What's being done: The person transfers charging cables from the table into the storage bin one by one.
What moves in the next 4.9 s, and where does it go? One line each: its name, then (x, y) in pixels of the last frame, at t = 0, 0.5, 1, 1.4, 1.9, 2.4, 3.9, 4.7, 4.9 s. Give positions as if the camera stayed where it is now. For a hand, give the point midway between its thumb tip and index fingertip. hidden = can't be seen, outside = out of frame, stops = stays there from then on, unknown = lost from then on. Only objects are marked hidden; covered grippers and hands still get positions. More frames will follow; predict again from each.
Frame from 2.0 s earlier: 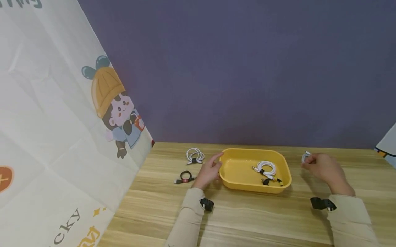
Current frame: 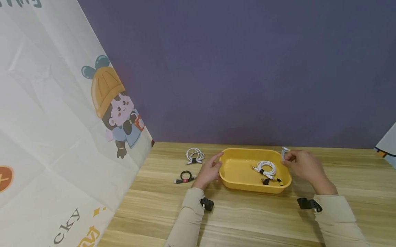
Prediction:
coiled gray charging cable: (285, 154) (279, 156) (274, 157) (271, 157) (266, 159) (258, 166) (250, 174) (248, 177) (248, 177)
right hand: (286, 163) (281, 163) (277, 164) (274, 165) (270, 167) (263, 174) (253, 181) (252, 183) (252, 184)

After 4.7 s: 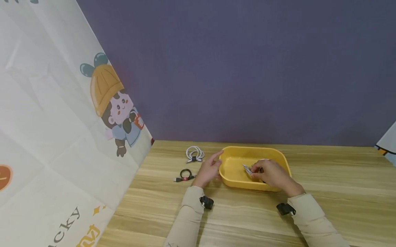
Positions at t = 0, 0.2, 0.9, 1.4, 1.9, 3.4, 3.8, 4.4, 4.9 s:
right hand: (254, 177) (254, 178) (253, 182) (253, 183) (254, 183) (283, 154) (288, 158) stops

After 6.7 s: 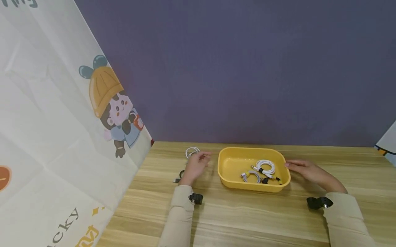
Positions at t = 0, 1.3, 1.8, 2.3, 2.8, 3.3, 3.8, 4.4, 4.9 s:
coiled black cable with red strap: (183, 176) (183, 176) (185, 176) (186, 174) (189, 176) (193, 176) (196, 172) (202, 169) (203, 166)
left hand: (212, 156) (182, 175) (183, 174) (185, 171) (188, 174) (191, 173) (194, 169) (200, 166) (201, 164)

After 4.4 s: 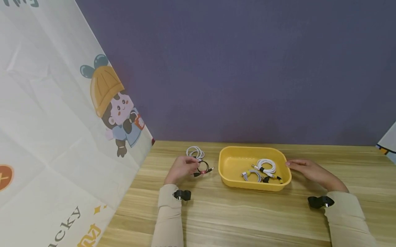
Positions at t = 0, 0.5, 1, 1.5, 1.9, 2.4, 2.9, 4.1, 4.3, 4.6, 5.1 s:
coiled black cable with red strap: (203, 168) (204, 165) (206, 162) (207, 159) (209, 159) (212, 158) (213, 157) (220, 155) (222, 154) (224, 154) (229, 156)
left hand: (201, 165) (202, 163) (204, 159) (205, 157) (206, 155) (210, 155) (211, 155) (218, 153) (219, 153) (222, 154) (227, 156)

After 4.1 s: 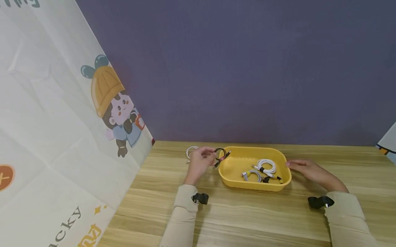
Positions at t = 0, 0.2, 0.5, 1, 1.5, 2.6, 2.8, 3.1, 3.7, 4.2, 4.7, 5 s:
coiled black cable with red strap: (220, 155) (222, 154) (225, 154) (229, 156) (232, 159) (237, 162) (237, 163) (237, 163) (237, 163) (235, 165) (235, 167) (236, 170)
left hand: (218, 153) (220, 153) (222, 154) (227, 156) (230, 159) (236, 161) (236, 161) (237, 161) (237, 161) (235, 162) (233, 167) (232, 169)

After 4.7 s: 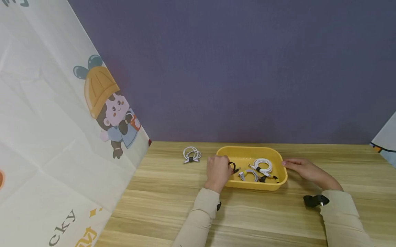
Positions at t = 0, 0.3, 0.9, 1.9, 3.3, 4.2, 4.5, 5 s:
left hand: (230, 167) (229, 169) (229, 171) (229, 171) (223, 152) (195, 156) (194, 158) (194, 160)

